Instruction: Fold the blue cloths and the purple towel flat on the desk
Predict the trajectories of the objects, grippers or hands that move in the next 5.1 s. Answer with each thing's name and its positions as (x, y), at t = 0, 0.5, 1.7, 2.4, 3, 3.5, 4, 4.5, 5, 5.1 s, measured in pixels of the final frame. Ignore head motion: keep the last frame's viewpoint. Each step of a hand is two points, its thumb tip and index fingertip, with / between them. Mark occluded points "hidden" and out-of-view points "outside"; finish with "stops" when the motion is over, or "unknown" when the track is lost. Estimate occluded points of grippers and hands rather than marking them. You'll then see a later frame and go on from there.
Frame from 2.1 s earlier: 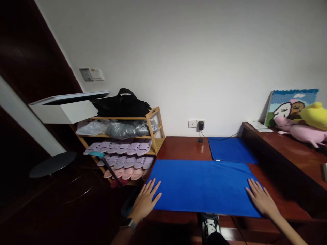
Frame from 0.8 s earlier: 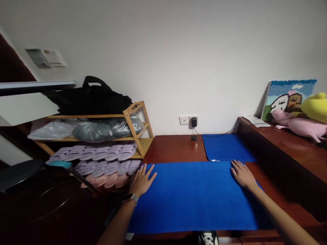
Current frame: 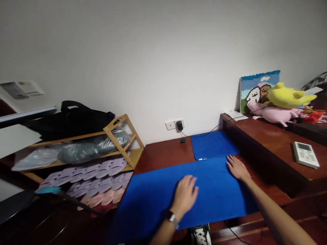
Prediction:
blue cloth: (183, 193) (179, 195) (145, 221) (139, 226) outside outside outside (191, 204) (169, 202) (169, 202)
left hand: (195, 187)/(195, 179) (258, 213)/(258, 205) outside outside outside (56, 227)/(49, 225) outside/(63, 236) (143, 211)/(140, 200) (135, 225)/(134, 221) (136, 225)/(136, 221)
right hand: (227, 162)/(227, 157) (230, 158)/(228, 155) (132, 174)/(130, 174) (127, 186)/(122, 186) (137, 174)/(144, 168) (181, 173)/(185, 167) (206, 171)/(208, 161) (178, 140)/(179, 138) (183, 202)/(182, 193) (191, 208)/(190, 193)

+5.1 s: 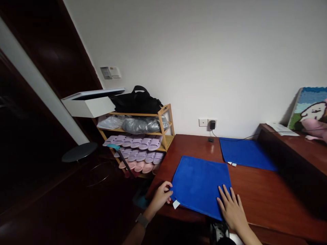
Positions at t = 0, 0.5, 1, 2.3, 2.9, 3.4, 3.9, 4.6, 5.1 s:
left hand: (174, 191)/(172, 188) (172, 193)/(171, 192) (168, 194)/(170, 194) (216, 173)/(214, 167) (190, 162)/(189, 156) (188, 162)/(187, 156) (211, 168)/(210, 162) (192, 161)/(190, 155) (199, 165)/(197, 159)
right hand: (218, 198)/(217, 186) (224, 203)/(223, 189) (224, 205)/(225, 191) (218, 167)/(221, 161) stops

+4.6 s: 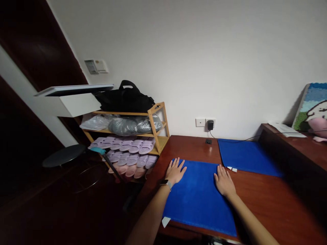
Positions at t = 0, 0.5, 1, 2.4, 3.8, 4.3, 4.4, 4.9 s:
left hand: (187, 167)/(185, 160) (195, 171)/(193, 163) (180, 171)/(177, 163) (192, 188)/(189, 174) (211, 201)/(209, 187) (177, 201)/(174, 186) (175, 201)/(171, 186) (204, 197)/(201, 181)
right hand: (215, 173)/(218, 166) (215, 174)/(219, 166) (215, 179)/(218, 170) (217, 194)/(220, 183) (220, 211)/(222, 197) (220, 210)/(223, 196) (220, 207)/(223, 193) (216, 191)/(219, 180)

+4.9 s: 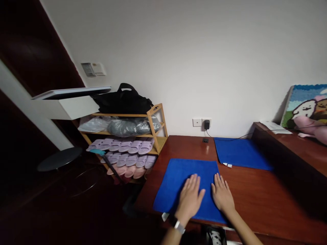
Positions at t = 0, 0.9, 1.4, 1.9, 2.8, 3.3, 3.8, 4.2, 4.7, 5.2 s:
left hand: (202, 191)/(199, 177) (174, 183)/(169, 173) (211, 173)/(210, 165) (175, 169)/(171, 162) (177, 168)/(174, 162) (201, 180)/(200, 168) (174, 184)/(169, 174) (182, 180)/(176, 171) (181, 188)/(177, 176) (167, 191)/(168, 180)
right hand: (212, 186)/(215, 176) (211, 169)/(213, 162) (211, 171)/(213, 164) (211, 169)/(213, 163) (210, 170)/(213, 163) (212, 177)/(215, 169) (212, 178)/(215, 170) (212, 189)/(216, 178) (211, 188)/(215, 178) (230, 161)/(229, 155)

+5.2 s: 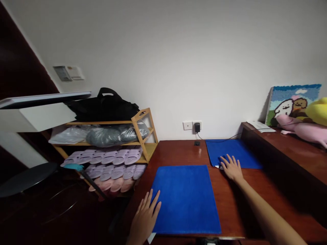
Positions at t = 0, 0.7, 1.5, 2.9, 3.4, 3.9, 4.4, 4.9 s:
blue cloth: (184, 196) (184, 196) (172, 210) (270, 188) (259, 198) (256, 197) (257, 207) (244, 204)
blue cloth: (231, 152) (249, 194) (260, 213) (260, 213) hidden hidden hidden hidden
left hand: (157, 204)/(159, 191) (150, 223)/(155, 205) (127, 239)/(138, 230) (226, 202)/(232, 203) (226, 231)/(231, 229) (227, 231)/(230, 222) (224, 235)/(236, 233) (221, 238)/(234, 236)
right hand: (222, 164)/(221, 158) (233, 226)/(233, 206) (210, 237)/(201, 233) (321, 209)/(307, 201) (308, 233)/(298, 226) (292, 214)/(296, 217) (299, 214)/(292, 196) (261, 243)/(247, 222)

